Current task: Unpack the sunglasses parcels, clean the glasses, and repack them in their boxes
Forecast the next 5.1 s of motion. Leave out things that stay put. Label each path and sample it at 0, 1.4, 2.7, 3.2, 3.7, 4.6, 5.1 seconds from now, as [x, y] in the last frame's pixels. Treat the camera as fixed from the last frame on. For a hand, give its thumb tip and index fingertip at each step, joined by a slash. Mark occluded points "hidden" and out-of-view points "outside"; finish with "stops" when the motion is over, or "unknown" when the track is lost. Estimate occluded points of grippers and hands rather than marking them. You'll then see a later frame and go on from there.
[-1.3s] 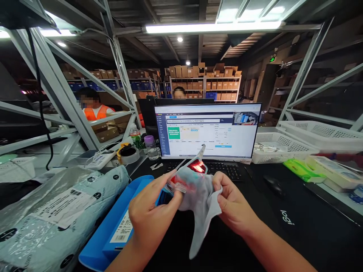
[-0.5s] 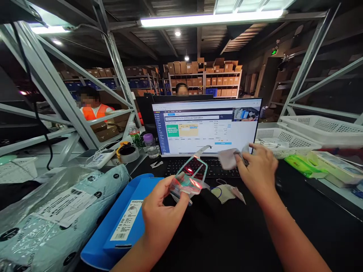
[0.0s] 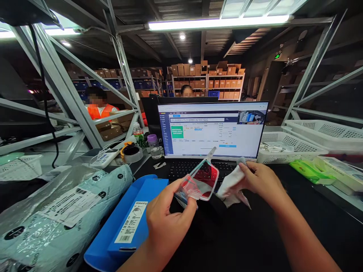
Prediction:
clear-framed sunglasses with red mirrored lens: [200, 181] [202, 184] [211, 182] [197, 192] [205, 209] [206, 224] [205, 226]
light grey cleaning cloth: [231, 185] [216, 184] [215, 198] [217, 200] [268, 184] [225, 224] [221, 230]
left hand: [185, 192]/[184, 181] [204, 200]/[209, 188] [197, 196]/[199, 182] [182, 192]/[189, 179] [187, 203]/[199, 191] [194, 212]/[200, 209] [196, 214]/[204, 210]
right hand: [238, 164]/[243, 178] [224, 178]/[226, 173] [203, 198]/[209, 186] [220, 204]/[226, 198] [262, 192]/[277, 201] [225, 230]/[249, 219] [224, 241]/[249, 223]

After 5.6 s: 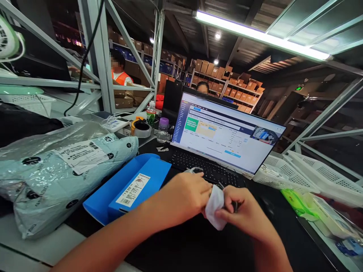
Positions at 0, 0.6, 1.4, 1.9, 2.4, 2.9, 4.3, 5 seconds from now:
clear-framed sunglasses with red mirrored lens: [203, 189] [217, 179] [215, 179] [222, 184] [222, 183] [224, 187] [216, 182] [223, 185]
light grey cleaning cloth: [216, 207] [220, 200] [228, 190] [231, 191] [236, 192] [236, 195] [233, 189] [272, 200]
left hand: [209, 196]/[213, 196] [211, 197]/[215, 186] [214, 190]/[215, 186] [216, 192]/[217, 191] [220, 195]/[213, 191] [220, 195]/[216, 193] [223, 200]/[223, 195] [220, 193]/[218, 201]
right hand: [216, 209]/[237, 214] [222, 197]/[239, 217] [230, 189]/[237, 194] [235, 183]/[231, 181] [242, 181]/[232, 182] [238, 184]/[237, 197] [242, 173]/[232, 167] [268, 177]/[267, 179]

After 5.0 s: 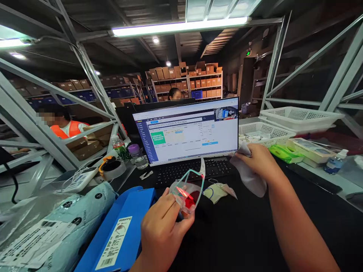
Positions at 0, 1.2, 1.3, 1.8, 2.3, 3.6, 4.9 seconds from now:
clear-framed sunglasses with red mirrored lens: [188, 193] [177, 183] [173, 181] [188, 181] [181, 184] [191, 197] [189, 191]
light grey cleaning cloth: [250, 172] [192, 182] [187, 191] [193, 191] [184, 198] [191, 181] [193, 179]
left hand: [187, 202]/[187, 212] [179, 195]/[175, 207] [180, 196]/[174, 205] [192, 204]/[186, 201] [185, 202]/[179, 201] [194, 207]/[192, 214] [192, 200]/[188, 208]
right hand: [238, 153]/[239, 155] [195, 179]/[188, 180] [196, 185]/[179, 202] [184, 197]/[204, 196] [177, 203]/[183, 197] [194, 179]/[204, 184] [191, 185]/[211, 180]

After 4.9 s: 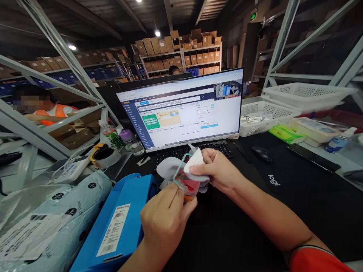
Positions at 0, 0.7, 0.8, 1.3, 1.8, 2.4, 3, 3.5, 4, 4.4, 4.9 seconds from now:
clear-framed sunglasses with red mirrored lens: [187, 181] [192, 184] [186, 184] [191, 184] [183, 179] [161, 163] [160, 168] [155, 164] [155, 163] [194, 140] [175, 170]
light grey cleaning cloth: [192, 166] [194, 169] [191, 174] [202, 171] [226, 150] [279, 128] [251, 120] [253, 132] stops
left hand: [191, 189]/[187, 198] [191, 196]/[191, 203] [187, 194]/[185, 205] [193, 193]/[191, 201] [184, 193]/[179, 207] [167, 183]/[164, 184] [157, 175]/[163, 170] [157, 177]/[159, 168] [133, 171]/[153, 166] [173, 179]/[159, 161] [152, 177]/[158, 187]
right hand: [190, 175]/[212, 167] [196, 172]/[216, 164] [189, 186]/[211, 174] [198, 156]/[200, 157] [234, 125]/[228, 126] [287, 108]/[287, 117] [255, 111]/[257, 110] [267, 118]/[269, 112] [186, 184]/[174, 180] [221, 149]/[219, 149] [198, 173]/[201, 174]

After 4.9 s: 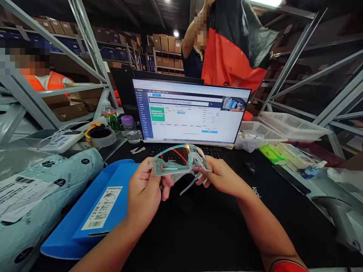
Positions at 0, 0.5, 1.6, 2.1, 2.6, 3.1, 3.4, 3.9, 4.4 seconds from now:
clear-framed sunglasses with red mirrored lens: [181, 160] [195, 156] [213, 148] [187, 159] [179, 167] [145, 200] [150, 190] [149, 195] [143, 208]
grey pouch with blue drawstring: [178, 177] [178, 177] [128, 189] [114, 192] [112, 194] [105, 195] [104, 197] [102, 193] [98, 197]
left hand: [163, 161]/[165, 171] [180, 167]/[174, 163] [96, 180]/[113, 172] [130, 218]/[133, 216] [119, 207]/[121, 215] [112, 202]/[112, 213] [113, 205]/[113, 218] [117, 205]/[114, 213] [118, 203]/[112, 222]
right hand: [199, 168]/[201, 170] [214, 154]/[208, 155] [224, 146]/[220, 149] [202, 161]/[199, 162] [191, 175]/[186, 174] [172, 198]/[161, 201] [176, 190]/[166, 189] [171, 196]/[162, 196] [163, 211]/[153, 217]

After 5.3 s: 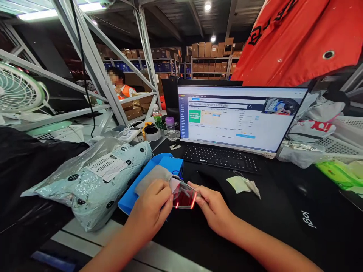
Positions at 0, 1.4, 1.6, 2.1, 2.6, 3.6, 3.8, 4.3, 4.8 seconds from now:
clear-framed sunglasses with red mirrored lens: [183, 194] [177, 179] [174, 178] [174, 183] [178, 186] [176, 191] hidden hidden hidden
grey pouch with blue drawstring: [154, 180] [165, 170] [165, 167] [169, 190] [172, 190] [168, 174] [170, 176] [180, 178] [182, 175]
left hand: [171, 194]/[170, 204] [167, 182]/[166, 193] [165, 182]/[163, 193] [179, 177]/[177, 170] unknown
right hand: [195, 198]/[185, 199] [191, 182]/[189, 183] [184, 186]/[182, 182] [185, 190]/[180, 187] [189, 185]/[185, 184] [187, 194]/[181, 192] [189, 195]/[183, 195] [190, 190]/[186, 194] [197, 180]/[195, 183]

